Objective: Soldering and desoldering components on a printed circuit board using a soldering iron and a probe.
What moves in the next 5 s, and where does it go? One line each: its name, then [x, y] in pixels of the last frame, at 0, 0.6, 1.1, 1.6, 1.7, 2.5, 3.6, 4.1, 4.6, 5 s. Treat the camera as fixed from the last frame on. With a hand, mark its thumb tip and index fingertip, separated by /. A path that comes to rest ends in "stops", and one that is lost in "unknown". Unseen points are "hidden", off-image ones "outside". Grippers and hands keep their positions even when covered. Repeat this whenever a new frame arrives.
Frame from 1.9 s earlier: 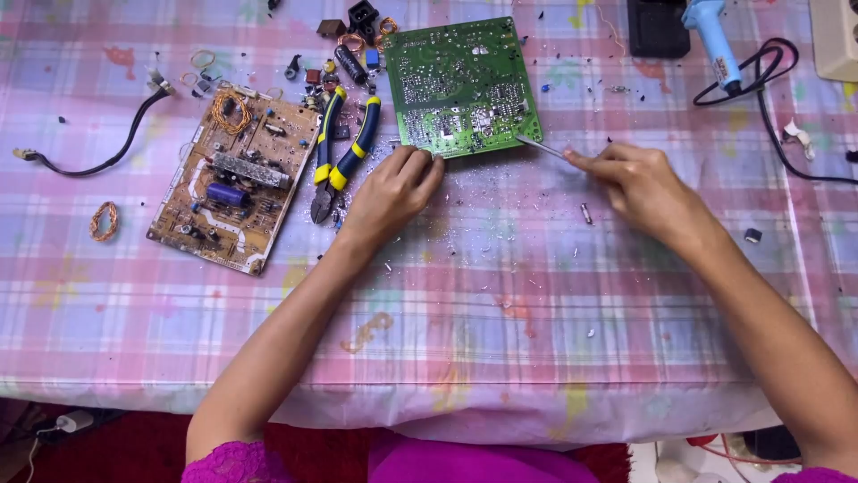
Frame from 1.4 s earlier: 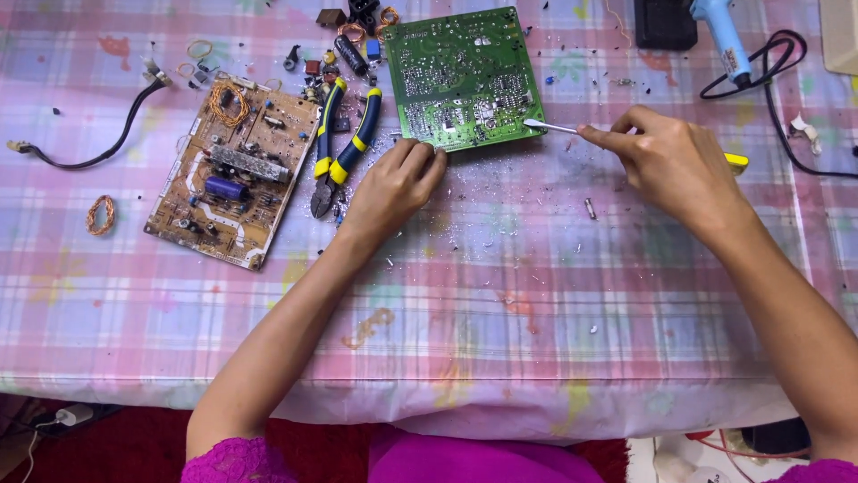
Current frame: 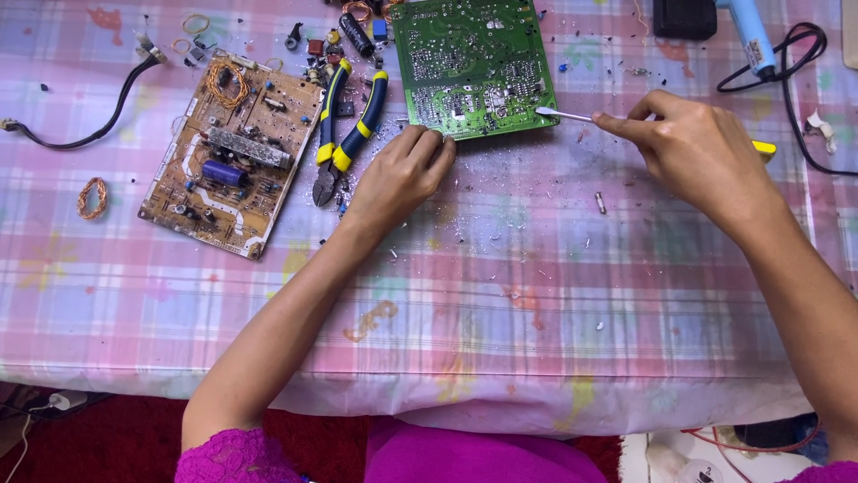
yellow-handled screwdriver: [654, 131] [657, 121] [654, 128] [652, 137] [654, 134] [629, 155] [504, 135] [509, 137] [498, 132] [481, 123]
light blue soldering iron: [739, 7] [739, 7] [739, 7] [739, 7] [739, 7] [739, 7] [739, 7] [739, 7] [739, 7] outside
left hand: [428, 147]/[445, 142] [427, 147]/[443, 141] [425, 147]/[443, 141] [426, 147]/[444, 140] [426, 147]/[444, 141] [462, 158]/[470, 152] [513, 167]/[505, 156] [517, 171]/[514, 160] [501, 172]/[480, 160] [464, 148]/[439, 139]
right hand: [637, 137]/[597, 118] [641, 116]/[584, 107] [627, 129]/[589, 107] [629, 138]/[593, 119] [626, 138]/[593, 117] [622, 166]/[620, 114] unknown

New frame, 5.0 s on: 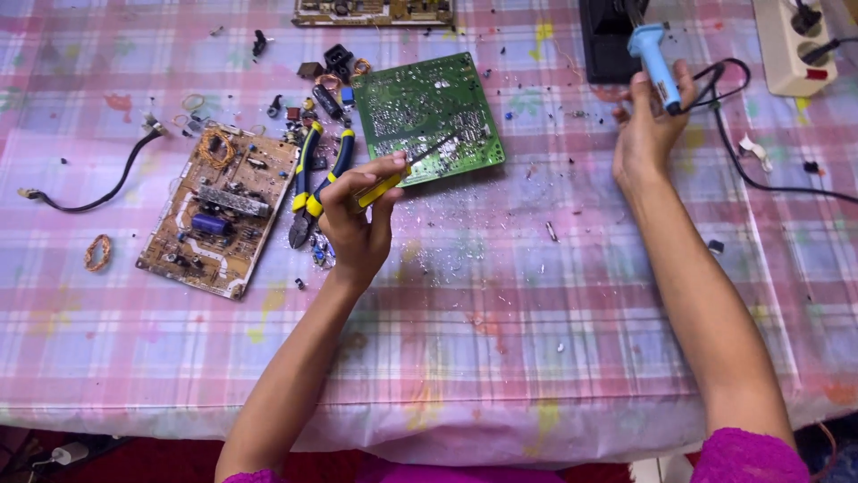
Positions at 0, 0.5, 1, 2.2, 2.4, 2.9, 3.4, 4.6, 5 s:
yellow-handled screwdriver: [405, 169] [396, 169] [402, 171] [420, 177] [420, 177] [420, 178] [420, 176] [424, 183] [366, 185]
light blue soldering iron: [648, 44] [679, 88] [611, 134] [606, 135] stops
left hand: [394, 190]/[370, 184] [381, 186]/[356, 164] [388, 190]/[367, 175] [404, 198]/[380, 187] [405, 199]/[381, 186] [405, 198]/[381, 185] [404, 196]/[382, 185] [420, 209]/[403, 206] [425, 192]/[435, 195]
right hand: [636, 79]/[667, 73] [694, 86]/[699, 80] [629, 120]/[627, 126] [627, 121]/[624, 129] [626, 120]/[623, 128] [626, 121]/[623, 128] [625, 119]/[621, 130] [618, 124]/[621, 135] [618, 126]/[622, 135]

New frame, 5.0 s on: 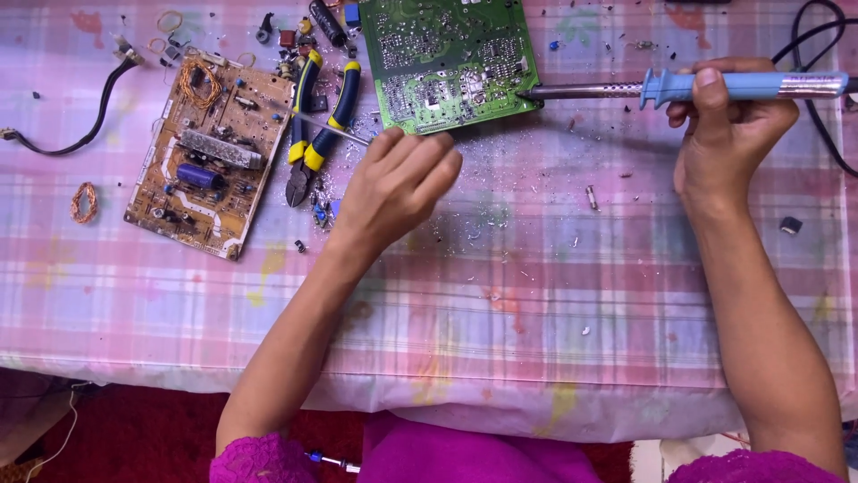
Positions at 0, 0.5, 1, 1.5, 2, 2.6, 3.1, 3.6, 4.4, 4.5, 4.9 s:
green circuit board with brown component side: [449, 54] [448, 54] [438, 51] [438, 55] [438, 54] [439, 51] [447, 36] [439, 44] [436, 46] stops
yellow-handled screwdriver: [365, 142] [347, 138] [337, 139] [333, 141] [331, 145] [353, 150] [360, 137] stops
light blue soldering iron: [681, 87] [682, 86] [678, 84] [675, 88] [667, 88] [663, 90] [671, 92] [664, 86] [674, 82] stops
left hand: [439, 152]/[450, 157] [420, 117]/[427, 141] [418, 108]/[415, 136] [415, 112]/[412, 135] [411, 115]/[409, 135] [433, 121]/[433, 144] [441, 112]/[437, 135] [442, 113]/[436, 141] [438, 112]/[428, 145] stops
right hand: [704, 68]/[704, 79] [703, 66]/[704, 76] [703, 62]/[702, 77] [697, 73]/[702, 79] [690, 69]/[690, 81] [686, 71]/[685, 77] [690, 73]/[692, 77] [688, 70]/[691, 82] [706, 62]/[703, 73] stops

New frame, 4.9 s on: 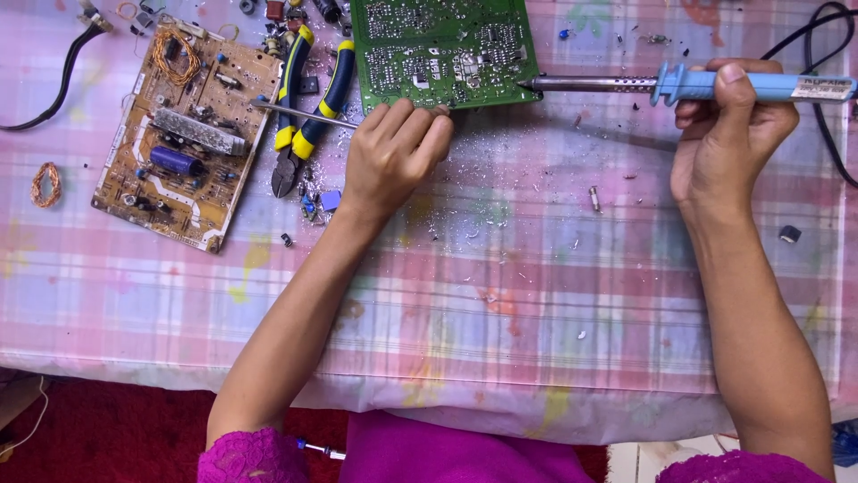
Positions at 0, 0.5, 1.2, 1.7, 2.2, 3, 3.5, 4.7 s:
green circuit board with brown component side: [445, 36] [445, 38] [424, 49] [419, 51] [419, 51] [399, 49] [397, 51] [414, 55]
yellow-handled screwdriver: [351, 126] [350, 125] [352, 129] [349, 129] [350, 130] [329, 129] [328, 131] [346, 140]
light blue soldering iron: [689, 85] [687, 85] [679, 4] outside outside outside outside [683, 86]
left hand: [439, 102]/[428, 141] [442, 103]/[432, 141] [447, 119]/[439, 155] [447, 123]/[439, 154] [447, 125]/[440, 155] [434, 120]/[430, 149] [427, 122]/[427, 155] [441, 122]/[437, 152]
right hand: [725, 65]/[718, 74] [723, 67]/[721, 77] outside outside outside outside outside [712, 65]/[713, 77]

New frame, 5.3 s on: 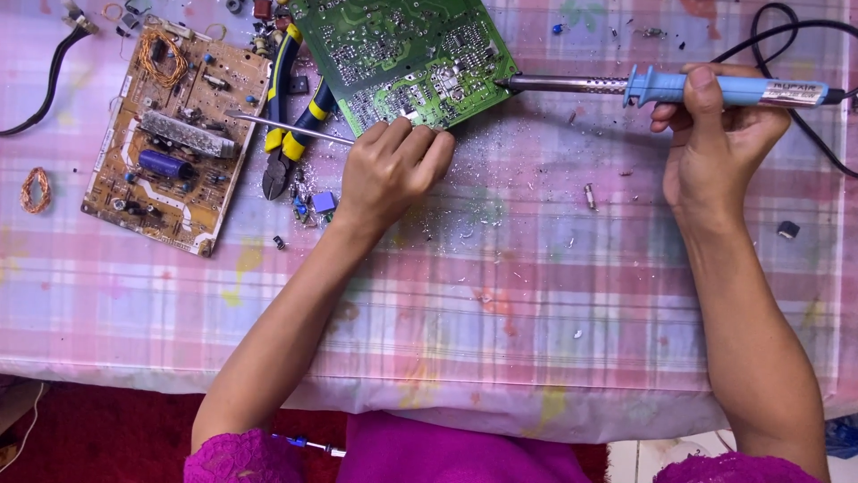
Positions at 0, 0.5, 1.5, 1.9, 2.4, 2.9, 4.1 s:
yellow-handled screwdriver: [338, 140] [334, 136] [325, 134] [337, 136] [323, 130] [316, 132] [335, 143]
light blue soldering iron: [665, 87] [657, 89] [661, 90] [662, 91] [654, 93] [655, 98] outside
left hand: [433, 120]/[430, 154] [429, 117]/[426, 148] [435, 123]/[423, 159] [430, 127]/[430, 154] [416, 115]/[417, 143] [418, 111]/[419, 141] [485, 211]/[415, 208]
right hand: [695, 70]/[701, 81] [691, 68]/[685, 91] [700, 70]/[697, 85] [694, 73]/[697, 88] [684, 73]/[690, 85] [685, 80]/[695, 89] outside

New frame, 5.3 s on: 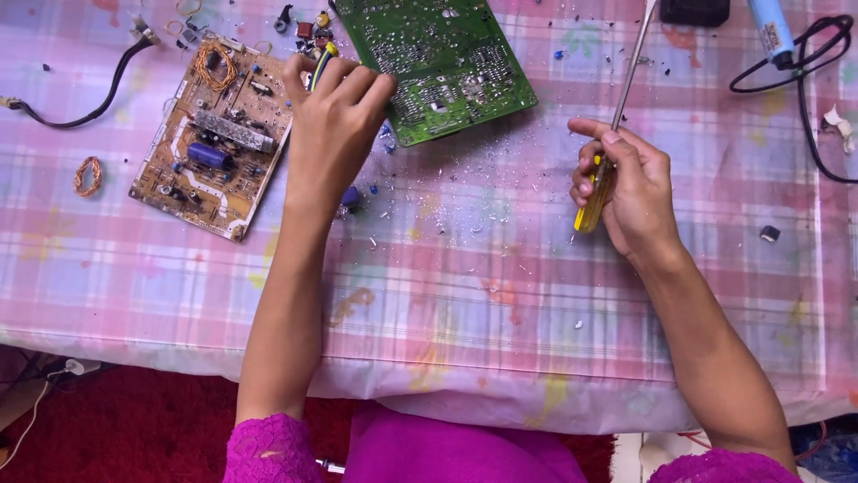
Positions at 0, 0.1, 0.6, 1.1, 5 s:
green circuit board with brown component side: [432, 60] [439, 58] [495, 67] [453, 75] hidden
yellow-handled screwdriver: [614, 127] [614, 126] [659, 102] [657, 128] [567, 157]
left hand: [391, 95]/[386, 89] [401, 86]/[397, 90] [507, 37]/[525, 30] [440, 28]/[476, 7] unknown
right hand: [604, 133]/[572, 126] [604, 140]/[575, 122] [650, 111]/[661, 73] [667, 144]/[658, 115] [570, 166]/[560, 146]

